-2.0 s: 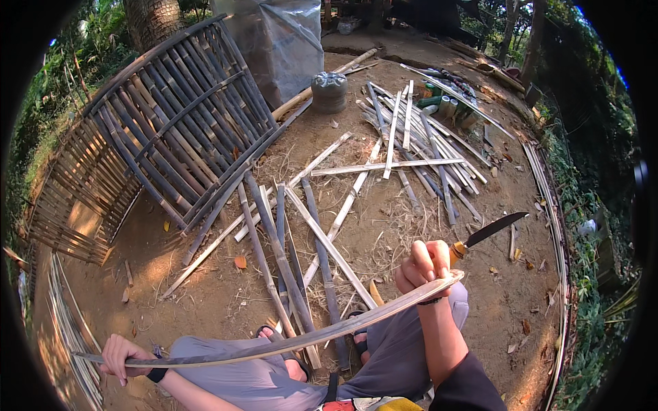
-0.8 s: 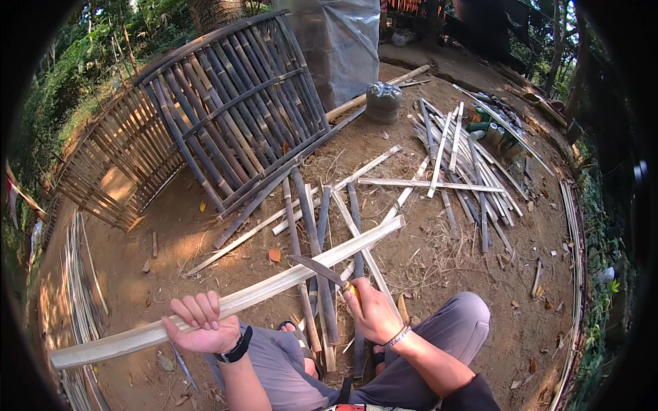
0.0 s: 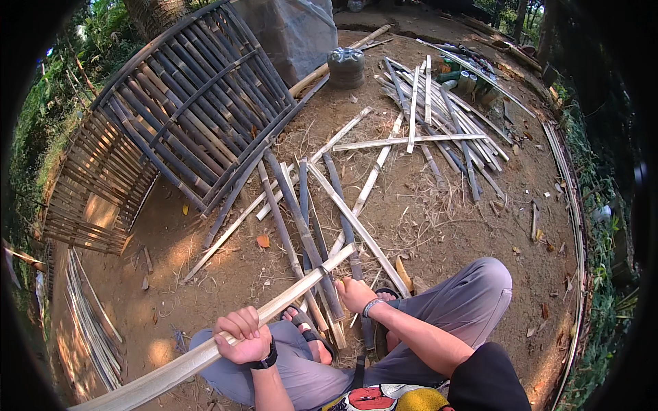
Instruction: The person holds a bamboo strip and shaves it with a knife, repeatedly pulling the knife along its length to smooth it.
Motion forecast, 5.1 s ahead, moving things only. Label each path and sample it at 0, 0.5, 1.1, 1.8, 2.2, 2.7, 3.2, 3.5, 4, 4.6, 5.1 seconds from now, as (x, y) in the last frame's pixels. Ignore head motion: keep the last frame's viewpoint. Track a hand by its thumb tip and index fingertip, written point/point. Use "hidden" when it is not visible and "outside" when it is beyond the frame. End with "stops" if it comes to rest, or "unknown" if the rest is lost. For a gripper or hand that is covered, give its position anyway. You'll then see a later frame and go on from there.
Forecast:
long split bamboo strip: (260, 315) (274, 321) (271, 321) (266, 322) (266, 323) (270, 320) (265, 324) (268, 321) (274, 317) (265, 323) (266, 322)
knife with dark blade and yellow handle: (328, 275) (346, 288) (352, 282) (354, 278) (354, 281) (365, 276) (359, 278) (365, 277) (375, 276) (362, 281) (360, 277)
left hand: (210, 338)/(238, 340) (229, 337)/(251, 343) (228, 337)/(245, 345) (225, 335)/(241, 343) (226, 334)/(242, 342) (234, 328)/(248, 336) (228, 331)/(241, 340) stops
right hand: (332, 283)/(341, 289) (349, 301)/(358, 307) (355, 288)/(361, 292) (355, 286)/(363, 290) (357, 287)/(365, 290) (368, 283)/(374, 284) (363, 285)/(370, 288) (367, 284)/(373, 289) stops

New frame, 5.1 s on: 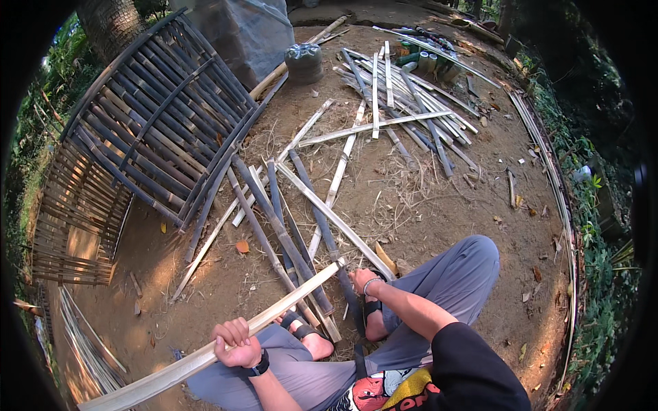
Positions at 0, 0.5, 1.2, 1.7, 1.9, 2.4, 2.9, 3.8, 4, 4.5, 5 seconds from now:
long split bamboo strip: (252, 326) (241, 335) (248, 329) (248, 328) (249, 327) (252, 327) (260, 329) stops
knife with dark blade and yellow handle: (343, 268) (328, 275) (339, 272) (334, 271) (308, 285) (334, 272) (316, 278) (305, 291) (329, 275) (352, 268) (344, 268)
left hand: (216, 338)/(230, 346) (208, 343)/(223, 351) (211, 337)/(226, 346) (211, 336)/(226, 345) (214, 334)/(229, 343) (214, 336)/(229, 344) (229, 345)/(237, 349) (225, 344)/(234, 348) (226, 343)/(234, 348) (230, 346)/(237, 350) (232, 344)/(237, 348)
right hand: (352, 275)/(360, 280) (341, 282)/(347, 284) (346, 279)/(354, 283) (337, 280)/(344, 283) (323, 288)/(331, 290) (332, 281)/(342, 284) (323, 283)/(332, 288) (317, 293)/(327, 297) (333, 281)/(343, 286) (347, 276)/(356, 282) (347, 274)/(355, 277)

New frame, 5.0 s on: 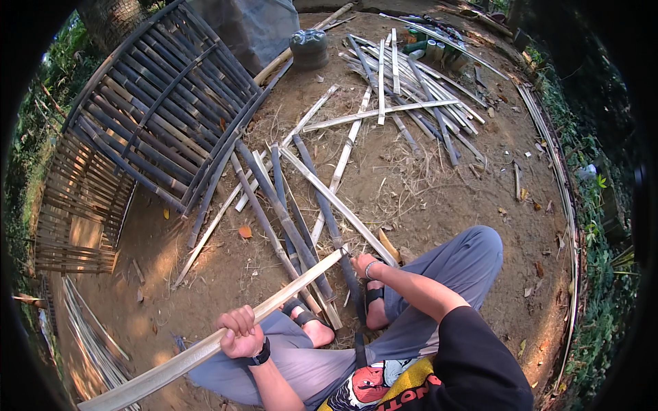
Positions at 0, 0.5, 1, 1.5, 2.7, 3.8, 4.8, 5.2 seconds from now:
long split bamboo strip: (257, 313) (253, 315) (249, 314) (251, 317) (251, 312) (249, 312) (236, 316) (229, 329)
knife with dark blade and yellow handle: (347, 255) (327, 264) (325, 268) (313, 281) (331, 266) (332, 262) (323, 271) (308, 282)
left hand: (231, 330)/(237, 334) (225, 333)/(233, 337) (220, 330)/(231, 334) (223, 331)/(233, 336) (221, 328)/(231, 334) (219, 326)/(229, 332) (197, 334)/(221, 316) (203, 349)/(232, 322)
right hand: (349, 260)/(357, 264) (337, 277)/(343, 277) (329, 281)/(335, 281) (324, 284)/(332, 285) (337, 270)/(347, 274) (338, 266)/(345, 271) (332, 278)/(339, 279) (318, 292)/(327, 290)

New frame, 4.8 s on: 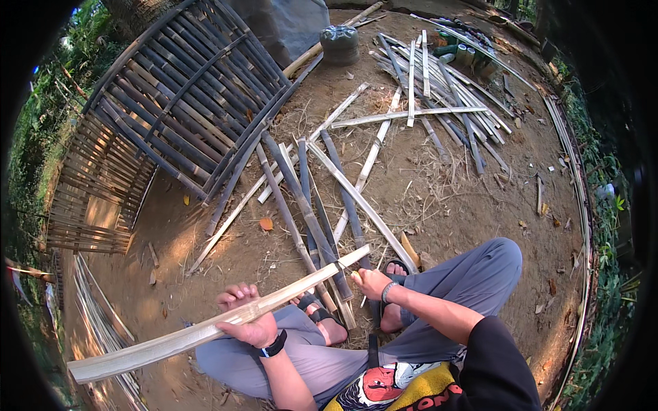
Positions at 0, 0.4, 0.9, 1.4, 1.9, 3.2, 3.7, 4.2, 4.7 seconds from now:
long split bamboo strip: (255, 309) (246, 321) (247, 328) (244, 332) (242, 325) stops
knife with dark blade and yellow handle: (344, 269) (329, 280) (345, 277) (346, 281) (330, 285) (331, 286) (344, 277) (338, 280) (334, 281)
left hand: (213, 324)/(240, 307) (217, 339)/(250, 315) (219, 352)/(258, 329) (216, 351)/(256, 330) (212, 346)/(252, 327) (217, 352)/(257, 332) (211, 345)/(250, 327) stops
right hand: (353, 277)/(360, 278) (338, 290)/(347, 289) (350, 289)/(362, 291) (349, 296)/(359, 295) (336, 299)/(346, 298) (341, 301)/(352, 298) (346, 290)/(356, 289) stops

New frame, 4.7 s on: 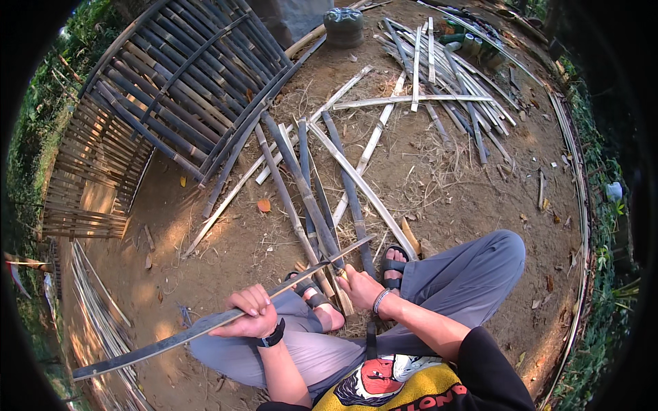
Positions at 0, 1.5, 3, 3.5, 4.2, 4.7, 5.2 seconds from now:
long split bamboo strip: (240, 311) (235, 310) (234, 309) (233, 311) (227, 304) (231, 308) (232, 307)
knife with dark blade and yellow handle: (333, 266) (360, 251) (362, 249) (351, 253) (340, 252) stops
left hand: (207, 335)/(250, 315) (203, 332)/(244, 314) (201, 330)/(242, 312) (201, 331)/(241, 312) (194, 320)/(232, 305) (199, 327)/(239, 309) (199, 326)/(240, 308)
right hand: (342, 278)/(352, 276) (358, 265)/(370, 264) (361, 264)/(372, 262) (354, 267)/(366, 264) (342, 266)/(353, 265) (351, 269)/(361, 265) (349, 267)/(359, 264)

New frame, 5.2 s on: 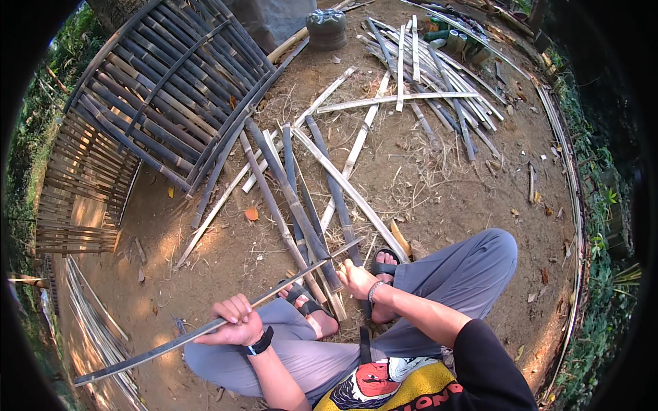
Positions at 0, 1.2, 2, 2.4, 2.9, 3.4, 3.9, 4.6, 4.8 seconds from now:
knife with dark blade and yellow handle: (332, 260) (333, 261) (329, 261) (345, 259) (338, 259) (339, 258) (347, 254) (342, 244) (329, 261)
right hand: (339, 273)/(350, 269) (337, 275)/(347, 271) (327, 278)/(338, 274) (343, 274)/(353, 270) (340, 273)/(351, 268) (345, 271)/(353, 267) (351, 267)/(364, 263) (345, 261)/(356, 261) (331, 270)/(343, 269)

